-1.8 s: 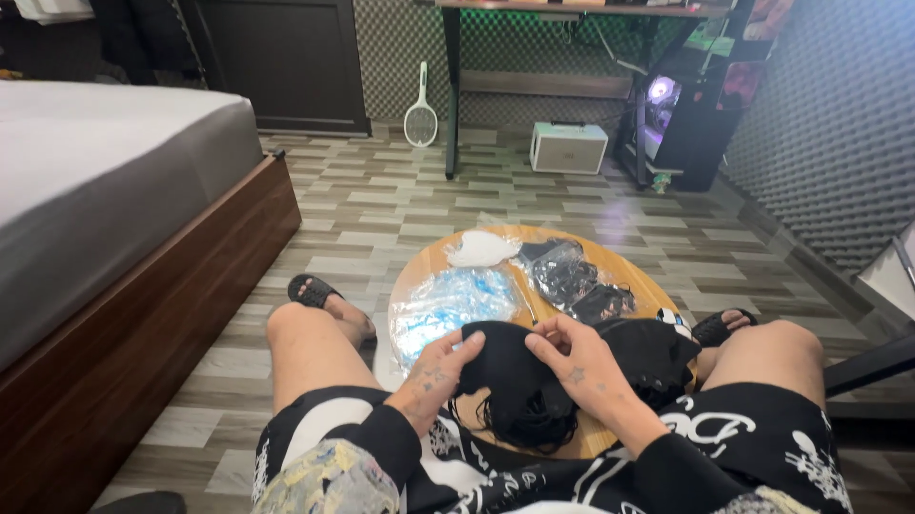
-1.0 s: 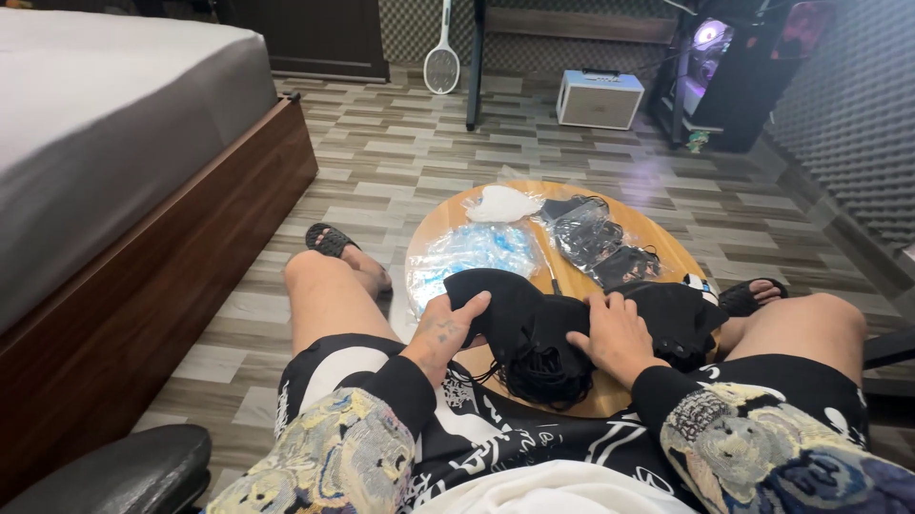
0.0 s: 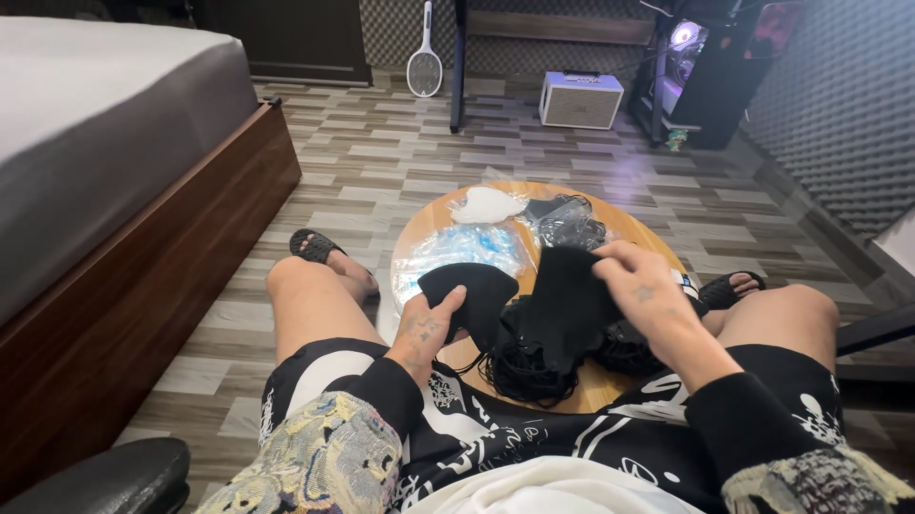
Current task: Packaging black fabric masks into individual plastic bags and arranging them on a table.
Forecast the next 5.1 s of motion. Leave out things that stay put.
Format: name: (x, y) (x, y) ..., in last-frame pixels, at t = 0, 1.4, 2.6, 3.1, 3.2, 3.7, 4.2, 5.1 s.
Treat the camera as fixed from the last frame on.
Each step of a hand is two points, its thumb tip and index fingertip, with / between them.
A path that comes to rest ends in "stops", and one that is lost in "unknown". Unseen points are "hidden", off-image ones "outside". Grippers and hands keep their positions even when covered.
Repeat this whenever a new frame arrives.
stack of black fabric masks: (472, 293) (498, 296) (489, 303) (481, 317) (477, 317) (482, 302) (494, 295) (512, 316)
black fabric mask: (569, 300) (516, 306) hidden hidden hidden hidden hidden hidden
black fabric mask: hidden hidden (545, 324) (545, 324) (541, 320) (558, 300) (526, 325) (524, 320)
left hand: (466, 285)/(459, 296) (501, 274)/(503, 291) (484, 290)/(477, 306) (474, 302)/(465, 317) (471, 302)/(462, 317) (477, 287)/(468, 303) (509, 288)/(497, 307) (503, 273)/(510, 292)
right hand: (597, 265)/(586, 257) (526, 270)/(523, 263) (545, 314)/(553, 303) (552, 333)/(567, 298) (553, 331)/(568, 300) (574, 271)/(571, 265) (531, 298)/(532, 285) (535, 274)/(523, 271)

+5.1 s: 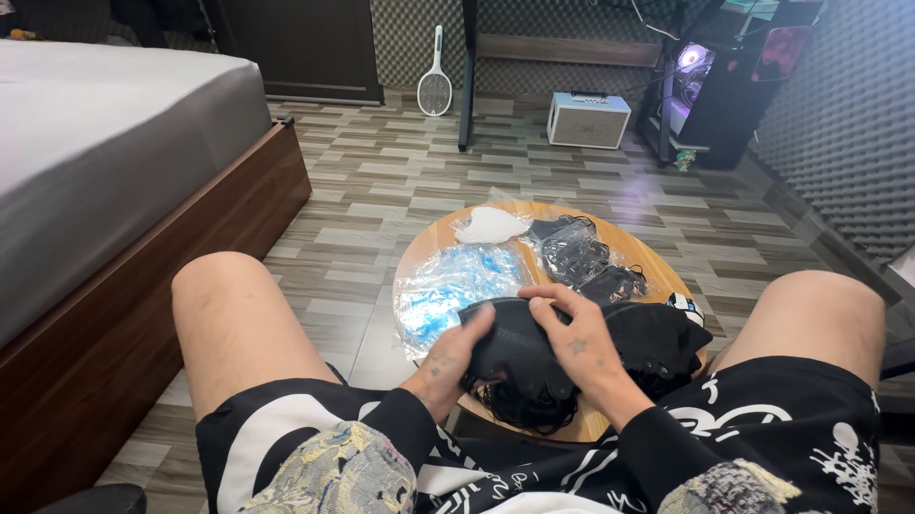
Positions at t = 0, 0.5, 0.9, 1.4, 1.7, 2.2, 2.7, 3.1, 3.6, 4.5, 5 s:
stack of black fabric masks: (509, 340) (513, 341) (491, 325) (485, 322) (488, 325) (486, 321) (478, 313) (497, 329) (511, 338) (520, 342) (485, 317)
black fabric mask: hidden hidden hidden (539, 353) (543, 351) (561, 332) (548, 332) (526, 343) (528, 347) hidden hidden
left hand: (499, 297)/(508, 315) (465, 287)/(491, 290) (475, 314)/(473, 333) (468, 314)/(465, 330) (473, 314)/(469, 329) (459, 318)/(454, 332) (470, 301)/(467, 324) (491, 297)/(512, 323) (501, 307)/(511, 327) (494, 300)/(512, 305) (473, 307)/(475, 316)
right hand: (533, 298)/(521, 294) (535, 307)/(526, 296) (539, 295)/(531, 296) (536, 357)/(551, 323) (551, 345)/(562, 325) (560, 297)/(556, 291) (541, 289)/(533, 285) (514, 307)/(517, 295) (528, 299)/(521, 297) (531, 300)/(526, 305) (532, 330)/(536, 321)

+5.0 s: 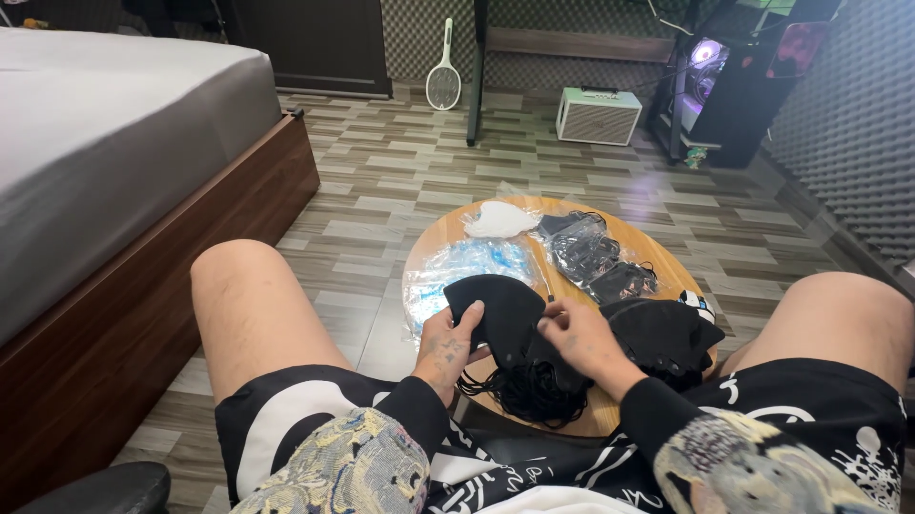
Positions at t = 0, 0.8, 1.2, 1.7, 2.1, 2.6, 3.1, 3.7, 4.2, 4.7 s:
stack of black fabric masks: (496, 307) (499, 308) (499, 309) (497, 305) (491, 301) (516, 316) (529, 326) (540, 329) (498, 307) (492, 305)
black fabric mask: hidden (552, 346) (561, 336) (581, 327) (542, 343) (538, 332) (541, 333) hidden hidden hidden
left hand: (485, 297)/(486, 307) (487, 302)/(485, 308) (486, 301)/(484, 307) (484, 295)/(481, 302) (490, 298)/(487, 309) (528, 311)/(532, 331) (520, 299)/(529, 314) (501, 278)/(519, 287) (491, 299)/(487, 315) (483, 299)/(479, 311)
right hand: (542, 322)/(546, 314) (557, 351)/(572, 321) (569, 317)/(572, 312) (595, 294)/(593, 284) (559, 311)/(545, 304) (532, 298)/(542, 295) (544, 282)/(540, 294) (546, 290)/(537, 291) (554, 316)/(555, 315) (547, 355)/(563, 318)

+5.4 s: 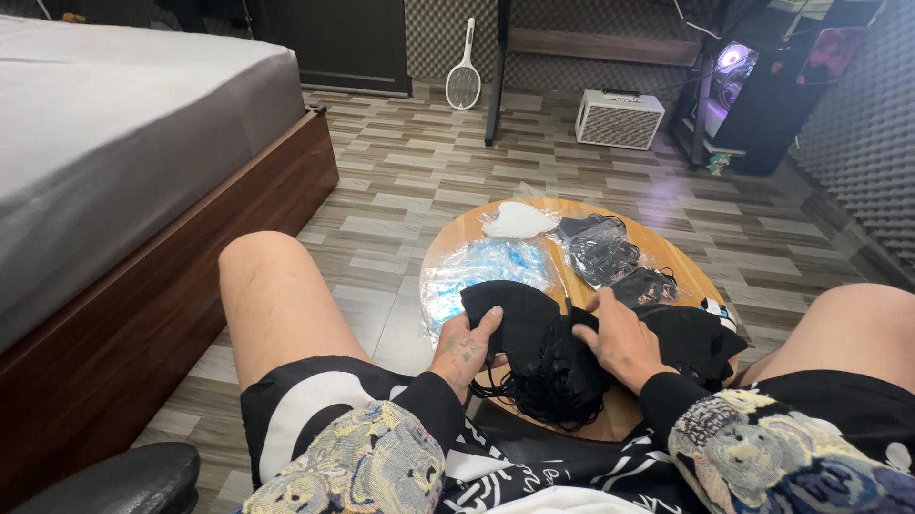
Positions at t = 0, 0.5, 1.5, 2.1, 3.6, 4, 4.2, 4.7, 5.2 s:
stack of black fabric masks: (512, 311) (505, 304) (538, 318) (553, 328) (505, 313) (508, 315) stops
black fabric mask: (579, 343) (618, 286) (560, 329) hidden hidden hidden hidden hidden hidden
black fabric mask: hidden (570, 350) (570, 350) (570, 350) (570, 350) (576, 341) (588, 337) (630, 305) (638, 304)
left hand: (502, 305)/(493, 317) (495, 299)/(489, 311) (525, 275)/(538, 309) (506, 280)/(520, 277) (495, 307)/(486, 319) stops
right hand: (578, 330)/(594, 311) (636, 271)/(637, 267) (552, 297)/(563, 290) (567, 292)/(555, 293) (564, 360)/(583, 322) (585, 325)/(589, 314) (585, 309)/(588, 304) (639, 288)/(630, 281) (647, 286)/(637, 285)

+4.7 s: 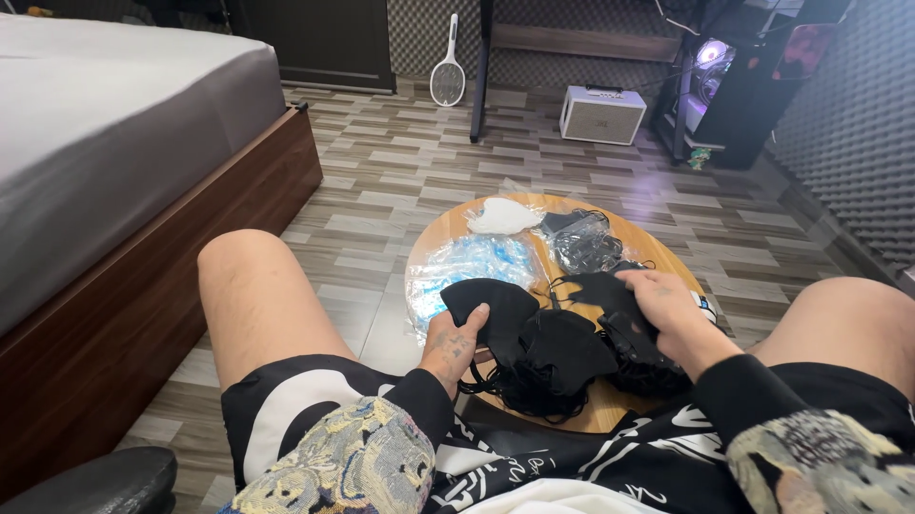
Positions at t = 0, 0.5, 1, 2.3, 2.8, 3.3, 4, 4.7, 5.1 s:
stack of black fabric masks: (492, 308) (497, 307) (516, 321) (553, 319) (502, 299) (512, 306) (503, 300) (530, 312) (542, 325)
black fabric mask: (608, 297) (612, 295) (546, 325) hidden hidden hidden hidden hidden hidden
black fabric mask: (566, 346) (566, 346) (566, 346) (566, 346) (566, 346) (566, 346) (584, 334) (556, 326) (562, 336)
left hand: (479, 301)/(471, 314) (481, 304)/(473, 317) (532, 307)/(523, 319) (526, 274)/(534, 275) (496, 294)/(488, 308) (506, 297)/(497, 310) (494, 294)/(487, 307) (553, 311)/(547, 316) (545, 289)/(541, 309)
right hand: (619, 280)/(611, 274) (627, 278)/(618, 278) (528, 287)/(533, 282) (573, 289)/(564, 289) (573, 338)/(578, 324) (567, 364)/(585, 327) (602, 296)/(597, 293) (554, 294)/(564, 292) (561, 289)/(564, 280)

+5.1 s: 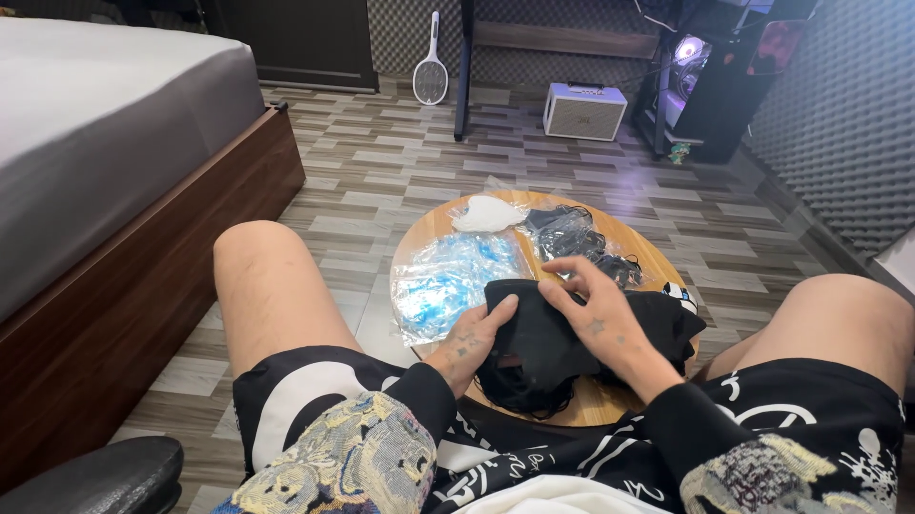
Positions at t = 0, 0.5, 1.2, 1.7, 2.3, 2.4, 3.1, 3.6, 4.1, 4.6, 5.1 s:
stack of black fabric masks: (523, 321) (538, 329) (480, 300) (484, 303) (483, 302) (488, 301) (518, 312) (533, 317) (568, 317) (561, 316) (551, 324)
black fabric mask: hidden hidden (541, 340) (553, 338) (568, 332) (537, 328) (547, 326) hidden hidden hidden hidden
left hand: (525, 285)/(523, 305) (505, 280)/(517, 278) (473, 291)/(463, 307) (479, 296)/(471, 310) (480, 293)/(468, 311) (504, 299)/(491, 316) (527, 295)/(524, 312) (529, 308)/(513, 309) (433, 365)/(421, 346) (437, 290)/(414, 290) (458, 285)/(465, 282)
right hand: (541, 284)/(545, 276) (561, 302)/(549, 299) (555, 339)/(566, 321) (573, 335)/(581, 325) (586, 297)/(578, 293) (549, 296)/(539, 297) (543, 279)/(538, 276) (538, 295)/(546, 301) (552, 302)/(592, 320) (568, 299)/(565, 313) (555, 309)/(548, 323)

